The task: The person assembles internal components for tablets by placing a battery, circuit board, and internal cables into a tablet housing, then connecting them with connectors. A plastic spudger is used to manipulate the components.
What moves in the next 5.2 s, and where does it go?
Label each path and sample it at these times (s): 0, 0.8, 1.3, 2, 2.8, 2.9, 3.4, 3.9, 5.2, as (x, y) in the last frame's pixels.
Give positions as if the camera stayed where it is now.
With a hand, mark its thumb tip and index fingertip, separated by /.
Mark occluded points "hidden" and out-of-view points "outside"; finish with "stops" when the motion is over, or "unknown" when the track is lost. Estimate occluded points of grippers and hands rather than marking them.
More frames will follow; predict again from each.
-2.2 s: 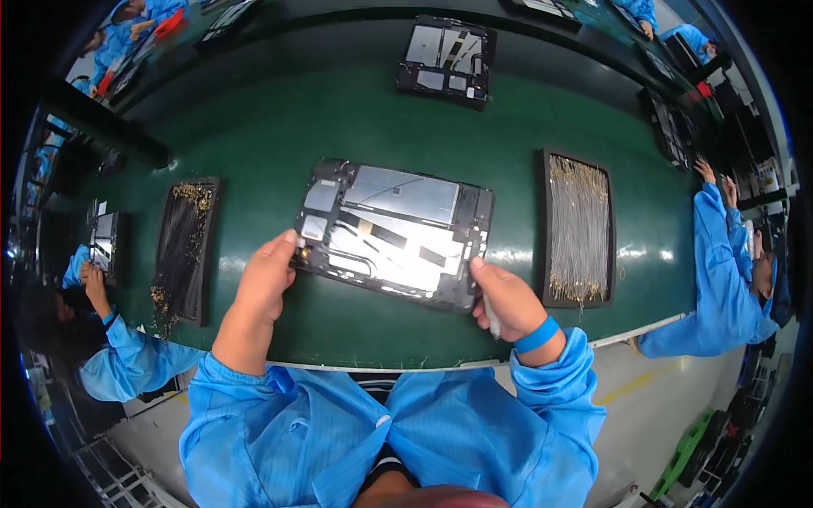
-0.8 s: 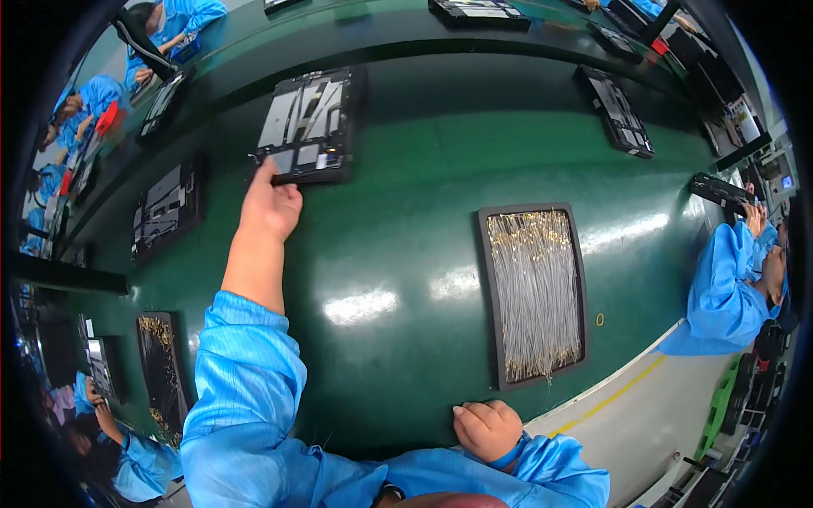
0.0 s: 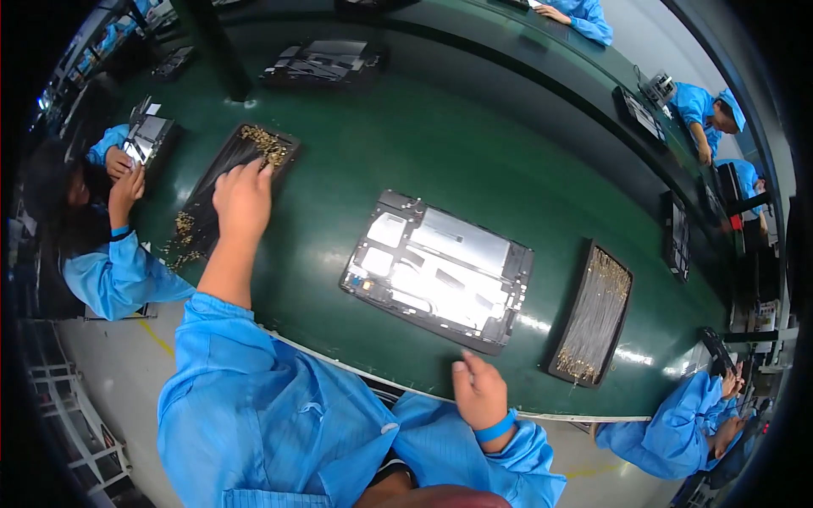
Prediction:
white wrapped spudger: hidden (410, 348) (421, 391) (444, 312) (432, 306) (429, 306) (418, 306) (423, 305) (424, 311)
thin black cable: hidden (290, 246) (302, 317) (305, 295) (306, 293) (306, 292) (308, 288) (308, 287) (384, 319)
left hand: (271, 172)/(262, 167) (358, 295)/(383, 281) (373, 358)/(401, 344) (384, 310)/(391, 301) (384, 310)/(391, 299) (384, 310)/(391, 299) (380, 308)/(389, 300) (384, 311)/(391, 299) (379, 309)/(379, 319)
right hand: (462, 366)/(466, 355) (404, 314)/(389, 309) (398, 353)/(391, 368) (469, 294)/(473, 276) (460, 298)/(458, 280) (456, 302)/(459, 280) (427, 298)/(428, 285) (441, 296)/(436, 285) (417, 259)/(418, 248)

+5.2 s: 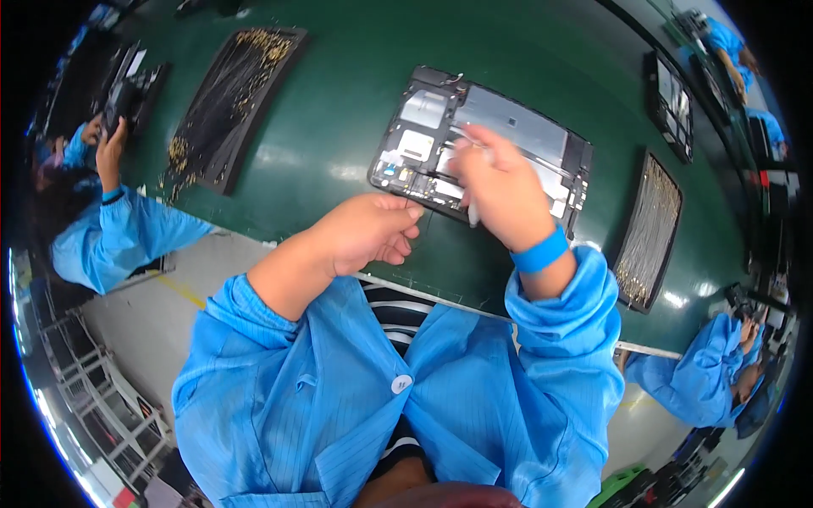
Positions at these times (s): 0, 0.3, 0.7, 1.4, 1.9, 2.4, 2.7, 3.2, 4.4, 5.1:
open tablet housing: (483, 152) (483, 152) (483, 152) (483, 152) (483, 152) (483, 152) (483, 152) (483, 152) (483, 152) (456, 122)
white wrapped spudger: (474, 211) hidden hidden hidden hidden hidden (507, 321) (551, 267) hidden hidden
thin black cable: (426, 222) (432, 182) hidden hidden hidden hidden hidden hidden hidden hidden
thin gray cable: hidden hidden (586, 348) (575, 349) (497, 232) (505, 207) (429, 112) (452, 135) (510, 145) hidden
left hand: (418, 212)/(418, 223) (416, 203)/(419, 222) (379, 184)/(409, 209) (410, 271)/(428, 237) (474, 281)/(495, 270) (488, 260)/(504, 256) (463, 231)/(479, 224) (492, 226)/(502, 216) (469, 200)/(476, 193) (319, 67)/(316, 79)
right hand: (464, 145)/(461, 136) (484, 155)/(478, 154) (647, 294)/(645, 297) (612, 313)/(608, 307) (516, 307)/(500, 295) (512, 293)/(489, 283) (523, 263)/(507, 253) (592, 260)/(587, 235) (552, 202)/(541, 196) (531, 184)/(499, 220)

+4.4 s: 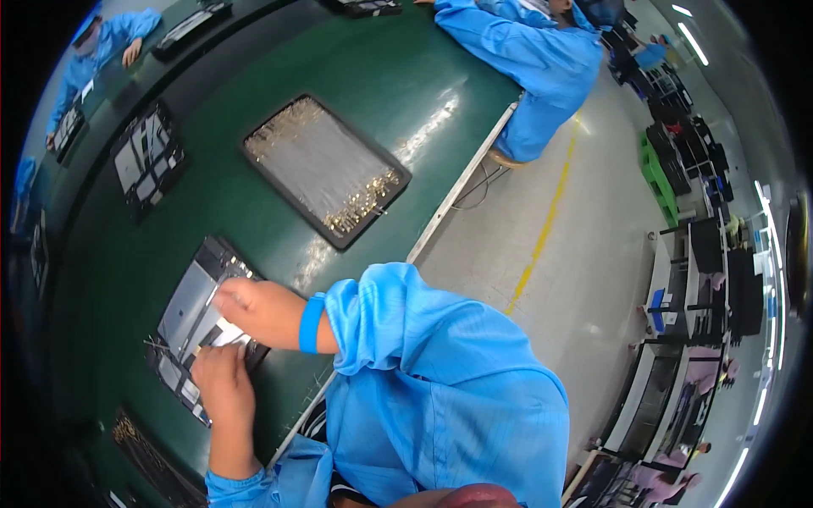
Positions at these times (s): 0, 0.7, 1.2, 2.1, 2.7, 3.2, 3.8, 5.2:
open tablet housing: (203, 328) (193, 326) (164, 353) (80, 350) (80, 350) (80, 350) (80, 350) hidden
open tablet housing: (146, 157) (146, 157) (146, 157) (123, 206) (193, 321) (209, 320) stops
thin black cable: hidden hidden hidden hidden hidden (149, 439) (180, 386) (220, 436)
left hand: (234, 358)/(230, 350) (144, 404)/(154, 401) (153, 390)/(162, 384) (100, 250)/(115, 257) (132, 349)/(142, 336) (151, 441)/(150, 445) (173, 407)/(165, 403) (225, 386)/(217, 377)
right hand: (222, 324)/(227, 317) (219, 321)/(253, 338) (263, 322)/(268, 311) (288, 306)/(280, 303) (282, 306)/(276, 303) (280, 300)/(276, 296) (260, 334)/(260, 322) (191, 328)/(190, 309)

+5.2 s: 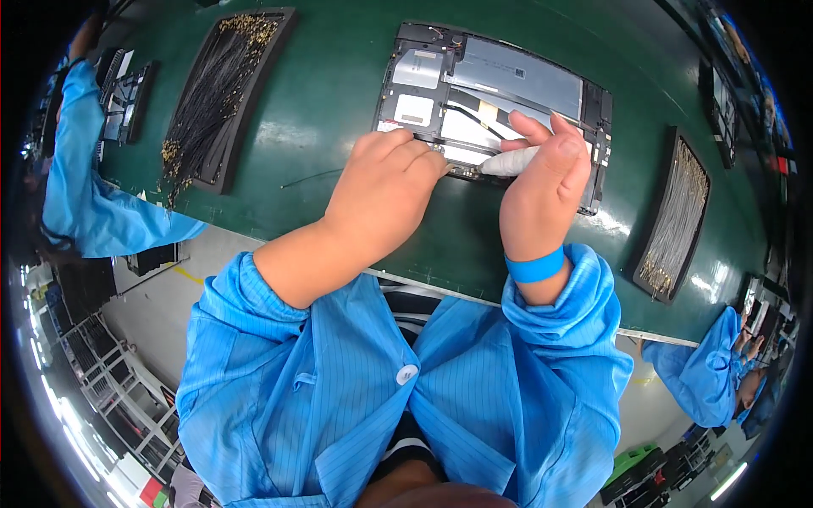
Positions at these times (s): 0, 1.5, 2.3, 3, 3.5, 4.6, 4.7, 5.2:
white wrapped spudger: (508, 163) (481, 166) (485, 164) (597, 294) (628, 344) (539, 332) (564, 286) (570, 221)
thin black cable: (318, 175) (322, 167) (383, 173) (451, 117) (499, 83) stops
thin gray cable: hidden hidden hidden hidden (600, 339) (408, 205) (415, 170) (408, 141)
left hand: (426, 177)/(438, 164) (427, 178)/(436, 166) (351, 168)/(362, 170) (408, 209)/(413, 206) (370, 178)/(394, 188) (482, 271)/(507, 257) (496, 233)/(514, 220) (492, 213)/(505, 203)
right hand: (557, 141)/(546, 116) (494, 151)/(494, 130) (526, 114)/(506, 110) (420, 144)/(425, 136) (668, 292)/(663, 291) (543, 272)/(519, 277) (587, 231)/(562, 227) (607, 217)/(606, 189)

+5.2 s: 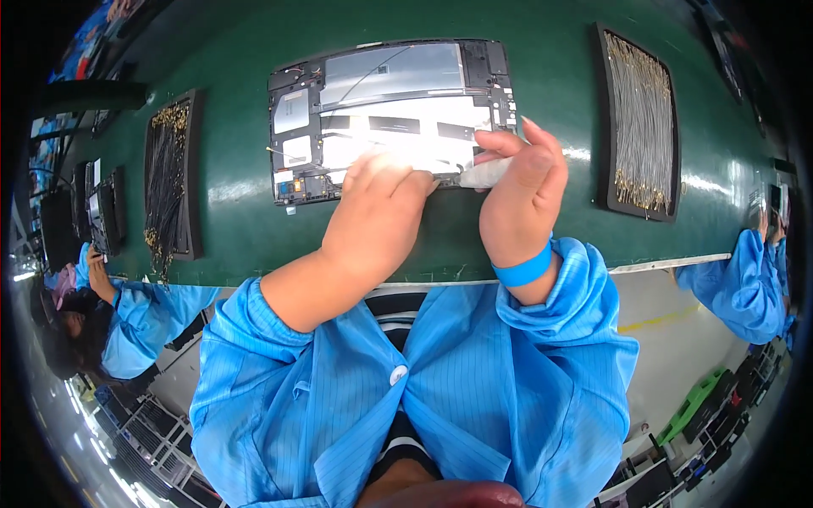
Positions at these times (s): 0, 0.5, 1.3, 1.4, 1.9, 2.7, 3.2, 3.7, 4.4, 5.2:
open tablet housing: (391, 121) (391, 121) (391, 121) (391, 121) (391, 121) (382, 130) (277, 35) (181, 35) stops
open tablet housing: outside outside outside outside outside outside outside outside (421, 49) (394, 119)
white wrapped spudger: (485, 174) (487, 171) (483, 171) (478, 172) (457, 181) (513, 229) hidden hidden hidden hidden
thin black cable: (368, 72) (368, 72) (368, 72) (368, 72) (368, 72) (345, 85) hidden hidden hidden hidden
left hand: (417, 196)/(426, 181) (416, 197)/(426, 182) (415, 198)/(426, 183) (415, 197)/(426, 182) (418, 200)/(427, 186) (257, 153)/(277, 147) (217, 48)/(236, 43) outside (281, 63)/(296, 66) (178, 157)/(180, 164)
right hand: (523, 152)/(518, 123) (528, 157)/(517, 127) (520, 155)/(513, 127) (519, 155)/(512, 127) (474, 165)/(477, 142) (484, 152)/(481, 164) (453, 180)/(460, 154) (552, 242)/(553, 225) (551, 232)/(552, 217) (429, 246)/(428, 223)

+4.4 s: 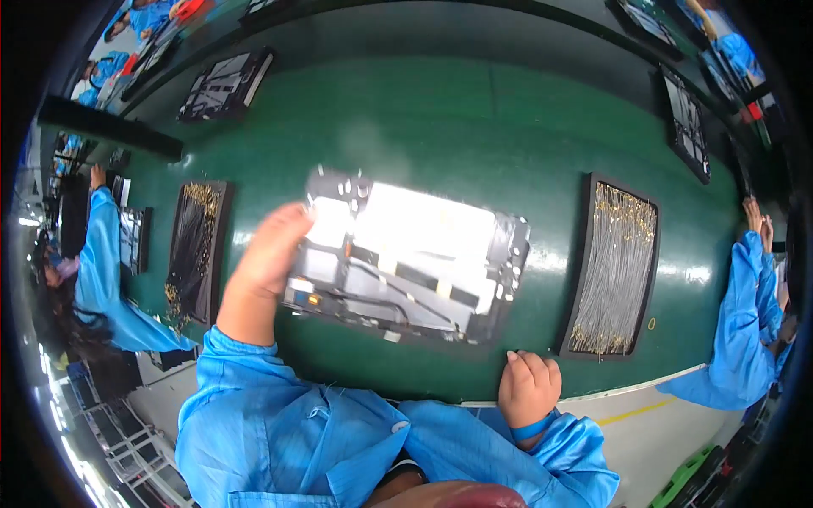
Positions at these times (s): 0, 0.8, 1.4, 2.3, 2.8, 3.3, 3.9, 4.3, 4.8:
open tablet housing: (406, 260) (386, 284) stops
white wrapped spudger: hidden hidden hidden (417, 359) (398, 320) (392, 317) (410, 296) (422, 283) (415, 293)
thin black cable: hidden (208, 225) (251, 326) (279, 320) (280, 305) (279, 303) (276, 303) (333, 301) (377, 346)
left hand: (302, 204)/(315, 200) (205, 231)/(205, 234) (335, 338)/(334, 333) (358, 321)/(360, 315) (363, 318)/(366, 308) (362, 318)/(366, 310) (358, 317)/(359, 309) (305, 286)/(316, 291) (355, 340)/(369, 328)
right hand: (512, 364)/(513, 355) (403, 372)/(406, 353) (392, 345)/(394, 333) (417, 308)/(416, 292) (426, 314)/(432, 273) (416, 310)/(422, 275) (348, 306)/(355, 293) (455, 257)/(441, 234) (429, 250)/(435, 225)

